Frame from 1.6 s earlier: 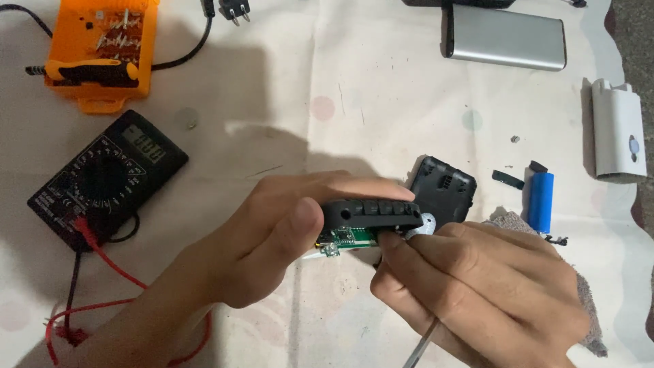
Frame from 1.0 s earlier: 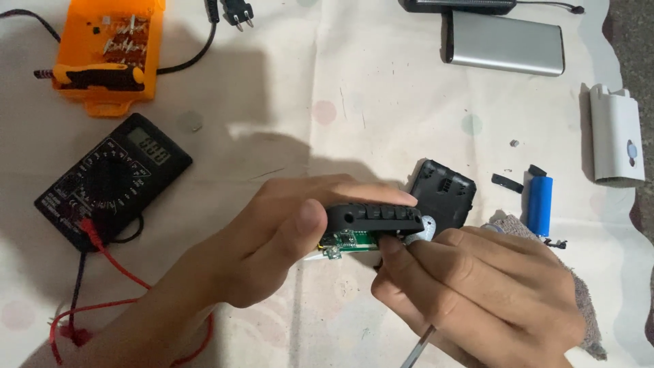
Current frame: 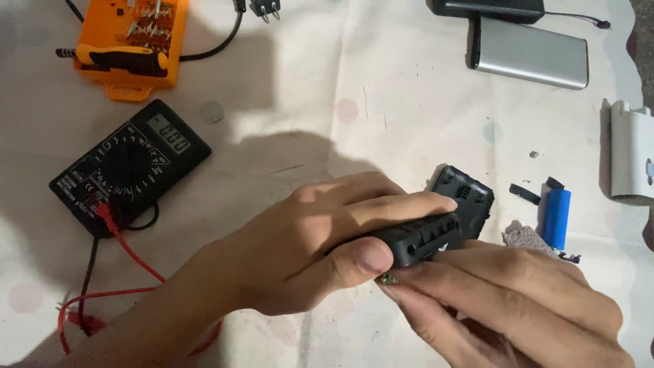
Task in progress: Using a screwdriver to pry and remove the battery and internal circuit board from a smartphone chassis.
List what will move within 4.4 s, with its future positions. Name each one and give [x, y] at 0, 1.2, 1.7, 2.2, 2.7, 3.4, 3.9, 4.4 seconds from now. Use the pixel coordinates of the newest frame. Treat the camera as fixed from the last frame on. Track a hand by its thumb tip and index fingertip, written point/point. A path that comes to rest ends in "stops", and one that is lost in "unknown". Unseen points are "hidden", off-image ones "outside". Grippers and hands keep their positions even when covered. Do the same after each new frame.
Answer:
open black device chassis with battery and circuit board: [409, 242] [355, 240] [366, 244] [372, 245] [370, 246] [378, 234] [365, 203] [364, 219]
blue-handled screwdriver: hidden [522, 237] [525, 239] [517, 238] [518, 240] [522, 234] [498, 293] [500, 281]
left hand: [379, 246]/[442, 198] [320, 112]/[427, 226] [338, 120]/[427, 234] [391, 184]/[410, 205] [388, 184]/[407, 213] [385, 203]/[377, 210] [373, 213]/[372, 181] [368, 256]/[374, 184]
right hand: [384, 272]/[408, 267] [452, 224]/[452, 202] [464, 233]/[460, 213] [457, 230]/[453, 206] [454, 231]/[454, 208] [456, 225]/[463, 210] [413, 243]/[444, 207] [430, 253]/[440, 211]

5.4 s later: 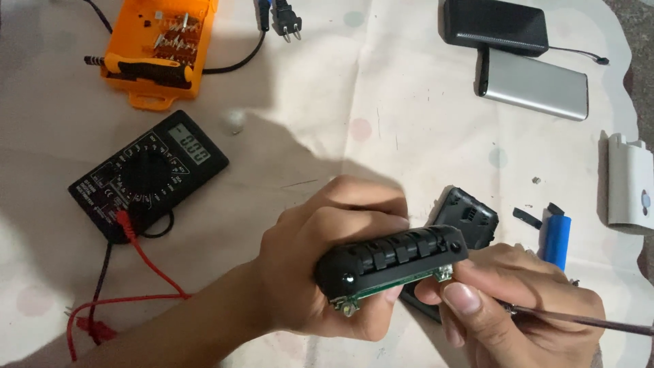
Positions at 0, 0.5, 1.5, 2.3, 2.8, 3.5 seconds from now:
open black device chassis with battery and circuit board: [388, 268] [392, 275] [405, 259] [421, 247] [426, 238] [419, 260]
blue-handled screwdriver: [511, 309] [513, 311] [485, 279] [485, 279] [487, 277] [479, 277]
left hand: [396, 278]/[397, 224] [380, 330]/[395, 227] [416, 285]/[396, 220] [426, 288]/[456, 200] [433, 263]/[460, 197] [430, 313]/[463, 210]
right hand: [453, 290]/[461, 259] [450, 290]/[451, 267] [450, 286]/[426, 277] [446, 249]/[434, 287] [444, 243]/[417, 268] [457, 269]/[412, 285]

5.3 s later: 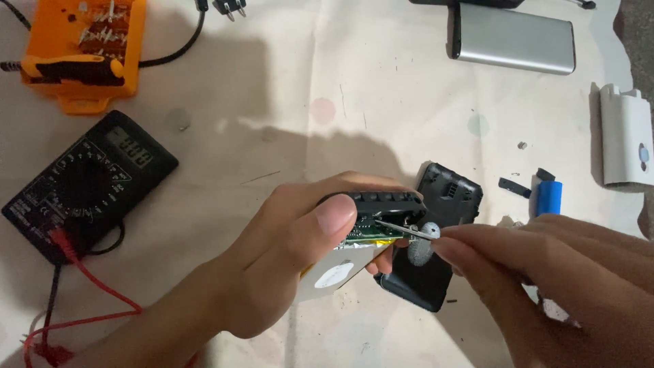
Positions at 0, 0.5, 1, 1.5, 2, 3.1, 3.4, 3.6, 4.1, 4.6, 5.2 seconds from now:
open black device chassis with battery and circuit board: [358, 240] [362, 245] [354, 260] [322, 262] [319, 259] [334, 256] [330, 258] [321, 259] [315, 254] [324, 261] [343, 315]
blue-handled screwdriver: hidden hidden [490, 267] [459, 244] [444, 226] [455, 236] [455, 245] [450, 242] [441, 231] [455, 236] [523, 297]
left hand: [347, 203]/[420, 204] [350, 222]/[419, 225] [351, 207]/[405, 242] [337, 183]/[377, 259] [334, 159]/[376, 239] [347, 169]/[381, 254] [339, 177]/[379, 248] [337, 173]/[373, 258] [333, 161]/[375, 228] [344, 172]/[385, 250] outside/[417, 255]

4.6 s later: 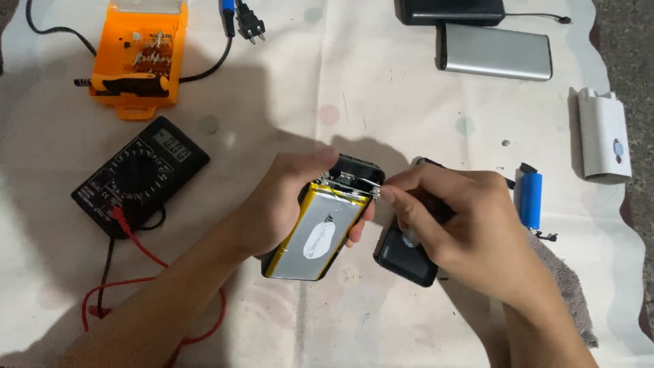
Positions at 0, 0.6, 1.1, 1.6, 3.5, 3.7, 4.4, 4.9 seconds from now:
open black device chassis with battery and circuit board: [323, 219] [335, 248] [336, 259] [329, 245] [319, 210] [315, 210] [299, 201] [293, 198]
blue-handled screwdriver: [429, 202] [469, 234] [463, 236] [457, 221] hidden [418, 270] [349, 256] [331, 252]
left hand: [337, 148]/[372, 214] [337, 278]/[387, 200] [340, 296]/[378, 208] [357, 269]/[368, 196] [317, 222]/[368, 182] [315, 221]/[366, 189] [275, 177]/[341, 173] [266, 156]/[330, 154]
right hand: [395, 193]/[387, 202] [397, 232]/[387, 226] [395, 236]/[388, 230] [389, 230]/[380, 223] unknown

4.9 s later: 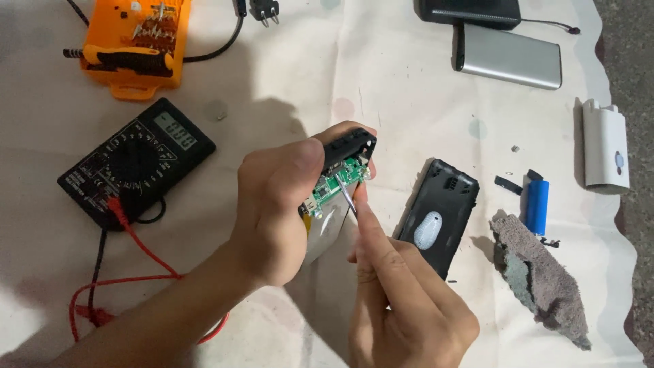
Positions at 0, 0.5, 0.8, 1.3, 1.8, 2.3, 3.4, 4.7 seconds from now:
open black device chassis with battery and circuit board: [333, 192] [328, 197] [322, 208] [324, 215] [324, 208] [326, 223] [322, 238] [310, 192]
blue-handled screwdriver: [373, 250] [367, 231] [397, 221] [400, 231] [378, 226] [419, 226] [434, 248] [376, 278]
left hand: [315, 145]/[368, 147] [301, 121]/[356, 160] [319, 109]/[359, 180] [331, 121]/[349, 208] [308, 116]/[359, 171] [353, 131]/[371, 198] [363, 165]/[344, 230] [301, 110]/[333, 113]
right hand: [370, 234]/[362, 201] [364, 223]/[356, 197] [382, 210]/[363, 182] [401, 215]/[366, 188] [376, 213]/[363, 195] [368, 229]/[389, 195] [385, 224]/[388, 211] [320, 318]/[337, 253]

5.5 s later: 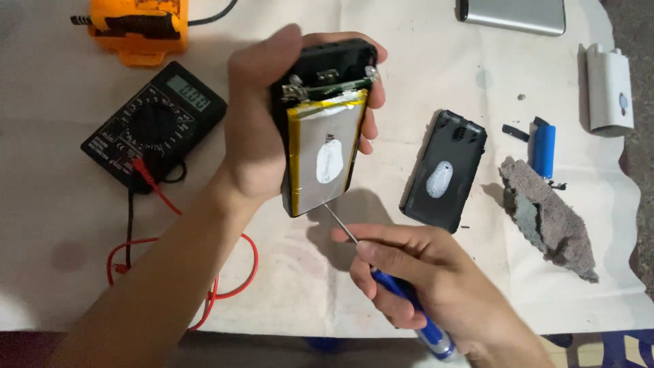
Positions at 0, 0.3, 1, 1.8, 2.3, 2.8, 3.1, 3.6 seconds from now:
open black device chassis with battery and circuit board: [325, 133] [336, 138] [305, 102] [320, 6] [327, 10] [341, 23] [341, 24] [341, 15]
blue-handled screwdriver: [380, 271] [355, 261] [365, 255] [393, 117] [394, 118] [403, 117] [402, 117] [418, 100]
left hand: [290, 33]/[385, 62] [320, 44]/[385, 70] outside/[336, 25] outside outside outside outside outside
right hand: [361, 250]/[329, 239] [345, 247]/[331, 274] [349, 222]/[320, 215] [392, 110]/[364, 105] [392, 122]/[377, 107] [394, 109]/[399, 124] [391, 105]/[388, 119] [409, 106]/[397, 66]

